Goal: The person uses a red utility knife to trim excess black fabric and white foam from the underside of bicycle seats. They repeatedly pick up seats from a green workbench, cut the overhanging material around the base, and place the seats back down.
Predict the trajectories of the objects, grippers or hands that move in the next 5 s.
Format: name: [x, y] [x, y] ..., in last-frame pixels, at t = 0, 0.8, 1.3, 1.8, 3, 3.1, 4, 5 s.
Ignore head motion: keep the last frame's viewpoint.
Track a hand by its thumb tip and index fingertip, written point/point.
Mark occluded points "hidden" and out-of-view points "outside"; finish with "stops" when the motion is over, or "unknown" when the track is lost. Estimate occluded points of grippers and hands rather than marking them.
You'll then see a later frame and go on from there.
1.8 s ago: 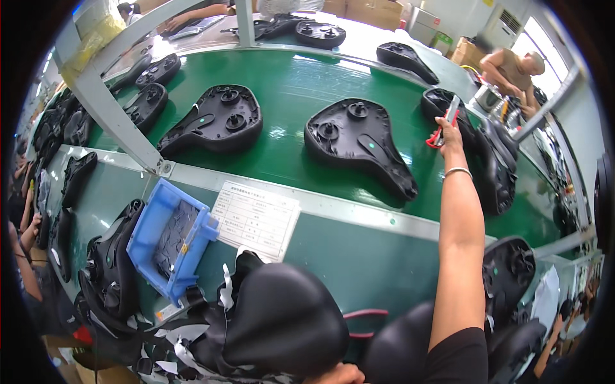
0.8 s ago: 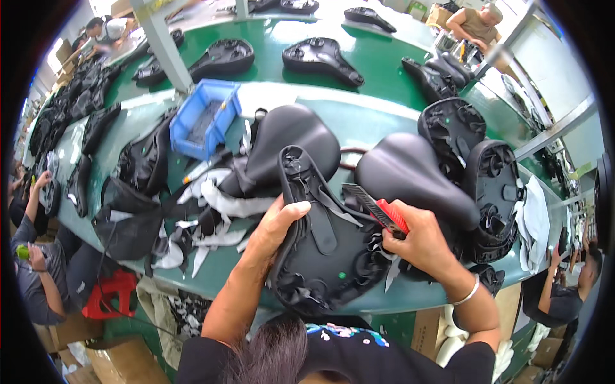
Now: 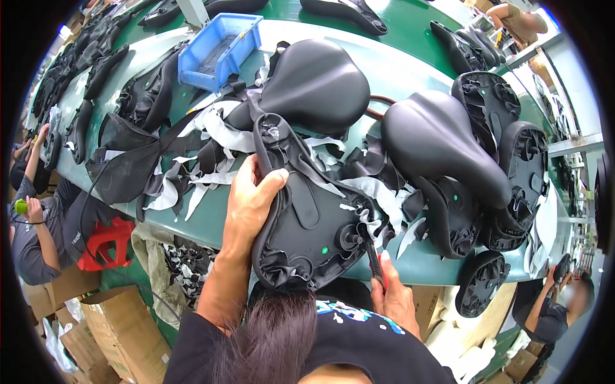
red utility knife: [375, 261] [411, 207] [384, 242] [385, 200] [390, 190] [375, 196] [403, 266] [384, 274]
black bicycle seat: [306, 216] [315, 227] [323, 224] [314, 224] [338, 231] [328, 244] [334, 246] [328, 238]
left hand: [283, 171]/[279, 159] [359, 204]/[342, 206] [292, 145]/[292, 168] [367, 195]/[360, 195] [317, 162]/[332, 166] [323, 154]/[331, 175] [337, 223]/[312, 213] [220, 135]/[230, 161]
right hand: [374, 282]/[386, 251] [411, 226]/[420, 191] [388, 272]/[394, 238] [390, 228]/[389, 197] [413, 202]/[396, 179] [405, 209]/[384, 187] [410, 282]/[411, 254] [389, 296]/[395, 263]

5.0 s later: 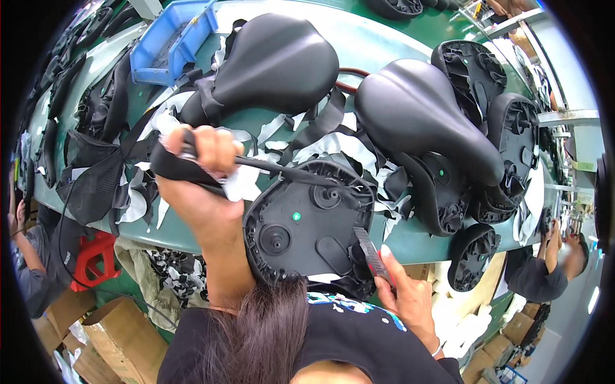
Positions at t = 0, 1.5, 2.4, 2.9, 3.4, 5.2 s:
red utility knife: [373, 259] outside [263, 108] [207, 99] [233, 89] outside
red-handled pliers: [350, 80] [350, 80] [346, 75] [345, 73] [373, 30] [261, 109]
black bicycle seat: [309, 228] outside stops
black bicycle seat: hidden outside [362, 16] stops
left hand: [173, 134]/[189, 161] [316, 135]/[305, 134] [284, 117]/[289, 132] [209, 84]/[218, 82] [249, 88]/[255, 88] outside
right hand: [380, 281]/[384, 247] outside [327, 73]/[331, 75] [347, 82]/[348, 76] [373, 25]/[365, 36] outside

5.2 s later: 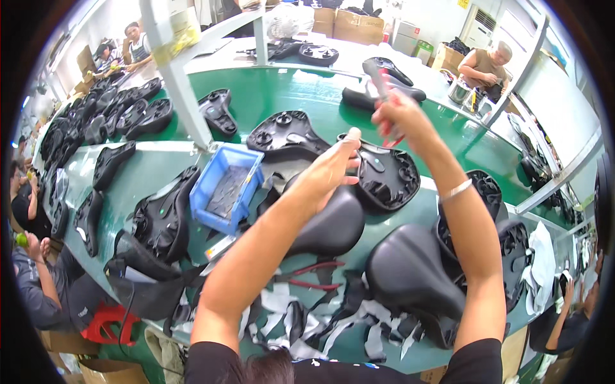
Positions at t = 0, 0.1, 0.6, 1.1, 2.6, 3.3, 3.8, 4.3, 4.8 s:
red utility knife: [386, 108] [431, 99] [402, 106] [425, 104] [541, 231] [531, 283] [411, 347] [372, 319] [376, 357]
black bicycle seat: [359, 97] [359, 97] [357, 95] [337, 84] [306, 285] [314, 307] [318, 329] [310, 333] [303, 349]
black bicycle seat: [404, 91] [404, 91] [388, 87] [393, 106] [413, 162] stops
black bicycle seat: [512, 261] [512, 261] [512, 261] [512, 261] [512, 261] [473, 284] [420, 223] stops
left hand: [348, 132]/[357, 137] [367, 116]/[359, 122] [355, 93]/[351, 93] [355, 133]/[364, 126] [277, 277]/[259, 247] [280, 294]/[269, 264] [291, 308]/[287, 286] [310, 306]/[311, 283] [284, 327]/[281, 313]
right hand: [376, 111]/[377, 106] [415, 99]/[421, 95] [397, 98]/[403, 97] [423, 91]/[422, 94] [524, 250]/[537, 230] [517, 288]/[522, 283] [401, 362]/[411, 339] [382, 329]/[365, 318] [375, 369]/[384, 345]

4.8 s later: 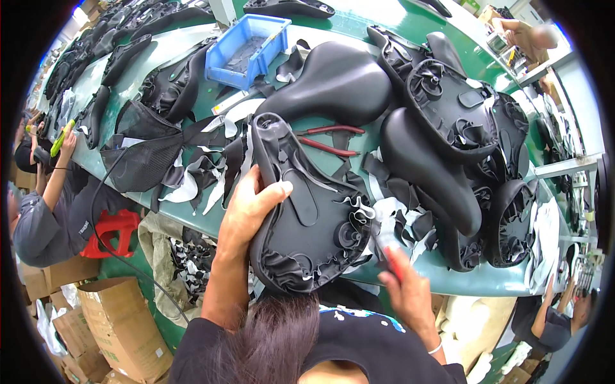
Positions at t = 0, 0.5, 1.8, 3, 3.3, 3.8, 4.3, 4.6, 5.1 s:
red utility knife: [386, 255] [384, 172] [378, 163] [410, 242] [509, 202] [487, 160] [410, 216] [398, 220] [388, 220]
black bicycle seat: [306, 219] [309, 223] [331, 197] [336, 236] [313, 128] [353, 18] stops
black bicycle seat: [453, 110] [453, 110] [453, 110] [453, 110] [453, 110] [396, 154] [324, 225] [320, 226] [317, 215]
left hand: [288, 185]/[286, 173] [339, 200]/[333, 166] [261, 136]/[298, 139] [274, 137]/[264, 134] [280, 103]/[285, 109] [316, 117]/[340, 118] [355, 205]/[336, 199] [364, 211]/[349, 209] [369, 143]/[375, 152]
right hand: [382, 273]/[398, 241] [369, 198]/[390, 157] [402, 189]/[384, 160] [397, 261]/[412, 228] [474, 196]/[490, 188] [465, 176]/[470, 153] [402, 234]/[415, 201] [400, 242]/[402, 207] [394, 250]/[398, 211]

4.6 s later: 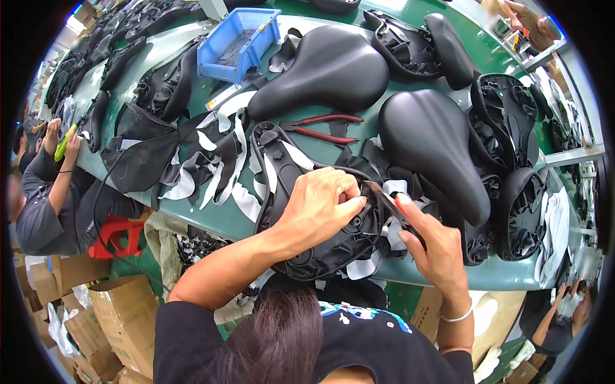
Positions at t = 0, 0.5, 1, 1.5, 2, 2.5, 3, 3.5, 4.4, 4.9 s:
red utility knife: [397, 210] [387, 211] [392, 180] [373, 169] [401, 201] [392, 231] [421, 173] [481, 196] [402, 204] [380, 257]
black bicycle seat: [404, 46] [404, 46] [404, 46] [404, 46] [404, 46] [404, 46] [404, 46] [400, 54] [313, 195] [310, 211]
black bicycle seat: [317, 219] [308, 207] [320, 185] [340, 224] [342, 222] [323, 222] [329, 212] outside hidden hidden
left hand: [360, 202]/[345, 201] [354, 129]/[363, 138] [358, 116]/[341, 118] [260, 160]/[305, 178] [346, 170]/[333, 162] [204, 34]/[215, 53] [304, 160]/[299, 161] [392, 42]/[375, 39] [302, 152]/[308, 143] [299, 161]/[297, 160]
right hand: [400, 234]/[401, 197] [394, 243]/[396, 201] [400, 209]/[406, 172] [410, 178]/[384, 154] [421, 227]/[410, 193] [395, 262]/[397, 222] [400, 199]/[427, 160] [468, 210]/[465, 184] [407, 224]/[404, 195] [378, 275]/[393, 238]

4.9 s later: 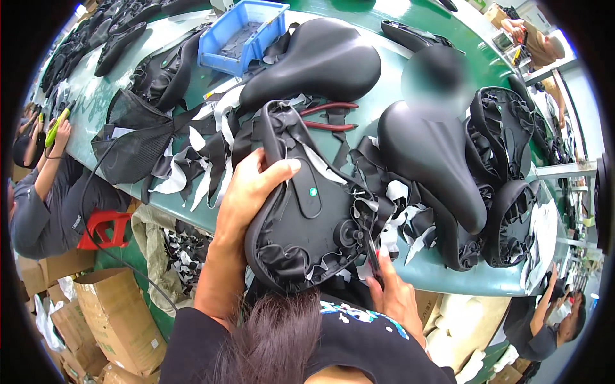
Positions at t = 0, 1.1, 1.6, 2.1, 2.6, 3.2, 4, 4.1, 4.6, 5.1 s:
red utility knife: [374, 259] [387, 216] [389, 196] [374, 174] [381, 161] [407, 205] [370, 173] [382, 184] [383, 182] [388, 211]
black bicycle seat: [307, 211] [324, 204] [324, 209] [323, 218] [325, 212] [329, 218] [290, 226] [255, 205] [303, 218] [286, 200]
left hand: [300, 159]/[296, 158] [342, 135]/[339, 151] [335, 148]/[319, 144] [330, 156]/[315, 152] [325, 152]/[310, 148] [381, 195]/[372, 186] [245, 157]/[268, 177] [194, 125]/[219, 153] [340, 214]/[317, 202] [238, 75]/[255, 104]
right hand: [370, 277]/[387, 241] [389, 246]/[396, 209] [401, 230]/[399, 196] [379, 200]/[397, 163] [378, 188]/[384, 157] [402, 219]/[414, 183] [407, 189]/[380, 164] [411, 209]/[389, 179] [403, 202]/[388, 167] [403, 235]/[393, 194]

